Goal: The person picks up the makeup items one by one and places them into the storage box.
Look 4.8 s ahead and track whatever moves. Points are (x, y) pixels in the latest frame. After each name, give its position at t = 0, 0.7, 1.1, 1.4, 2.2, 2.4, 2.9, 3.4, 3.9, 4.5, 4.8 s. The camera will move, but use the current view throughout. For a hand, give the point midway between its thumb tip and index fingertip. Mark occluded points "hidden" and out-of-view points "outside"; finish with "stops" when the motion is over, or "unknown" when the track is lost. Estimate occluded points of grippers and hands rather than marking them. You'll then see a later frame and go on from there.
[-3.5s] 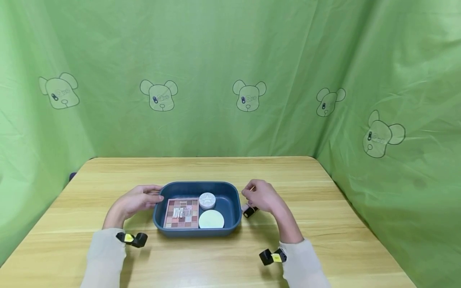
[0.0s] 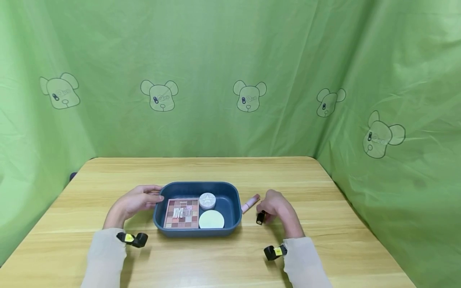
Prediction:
black lipstick tube: (261, 215) (263, 213) (263, 212) (263, 209) (260, 203) (259, 201) (253, 200) (249, 198) (243, 198) (238, 196) (236, 197)
right hand: (273, 210) (275, 211) (274, 209) (274, 207) (269, 199) (269, 197) (263, 196) (258, 193) (252, 192) (247, 192) (246, 192)

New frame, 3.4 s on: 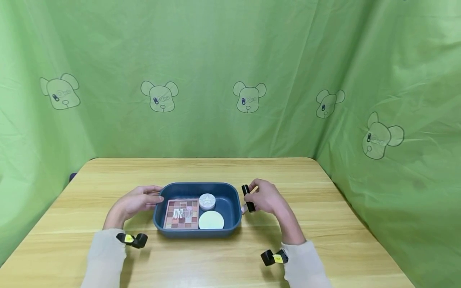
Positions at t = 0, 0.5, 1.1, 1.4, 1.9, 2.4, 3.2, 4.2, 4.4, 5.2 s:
black lipstick tube: (249, 198) (243, 199) (237, 197) (236, 197) (233, 198) (227, 197) (220, 199) (219, 201) stops
right hand: (258, 194) (252, 193) (247, 192) (246, 193) (242, 193) (237, 193) (231, 193) (231, 195) (231, 196) (231, 199)

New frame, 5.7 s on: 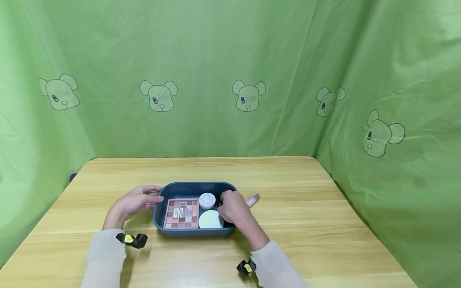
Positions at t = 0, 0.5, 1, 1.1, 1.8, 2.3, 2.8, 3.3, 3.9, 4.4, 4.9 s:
right hand: (233, 206) (232, 205) (229, 197) (229, 196) (240, 185) (247, 182) (251, 182) (255, 184) (262, 188) (263, 196) (260, 203)

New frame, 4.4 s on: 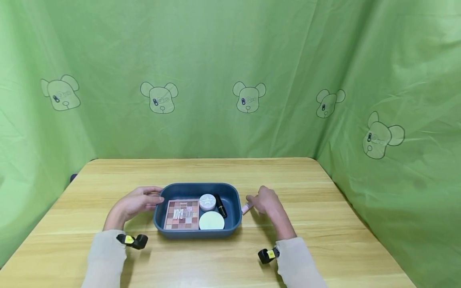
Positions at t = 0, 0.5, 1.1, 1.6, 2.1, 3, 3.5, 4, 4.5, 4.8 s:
pink lip gloss tube: (249, 206) (249, 205) (249, 206) (250, 207) (251, 207) (254, 207) (253, 205) (252, 203) (250, 199) (249, 196)
right hand: (263, 198) (261, 205) (259, 206) (261, 207) (261, 209) (264, 208) (264, 204) (263, 201) (262, 194) (262, 190)

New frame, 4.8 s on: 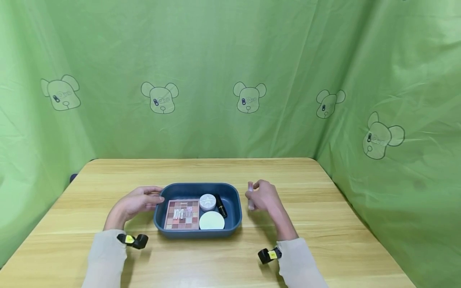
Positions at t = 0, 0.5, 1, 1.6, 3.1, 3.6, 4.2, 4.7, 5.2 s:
pink lip gloss tube: (251, 196) (249, 193) (245, 192) (238, 194) (233, 197) (231, 197) (229, 199) (228, 202) (229, 204)
right hand: (262, 190) (259, 187) (252, 184) (246, 186) (243, 192) (239, 195) (239, 197) (240, 202) (242, 205)

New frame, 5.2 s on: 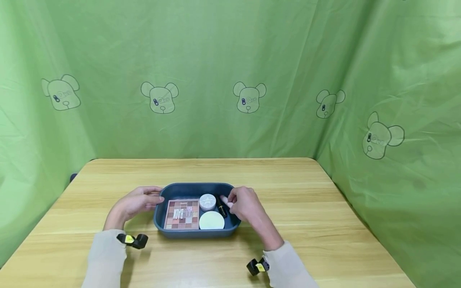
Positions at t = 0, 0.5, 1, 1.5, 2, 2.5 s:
right hand: (242, 205) (245, 203) (245, 189) (247, 196) (247, 197) unknown

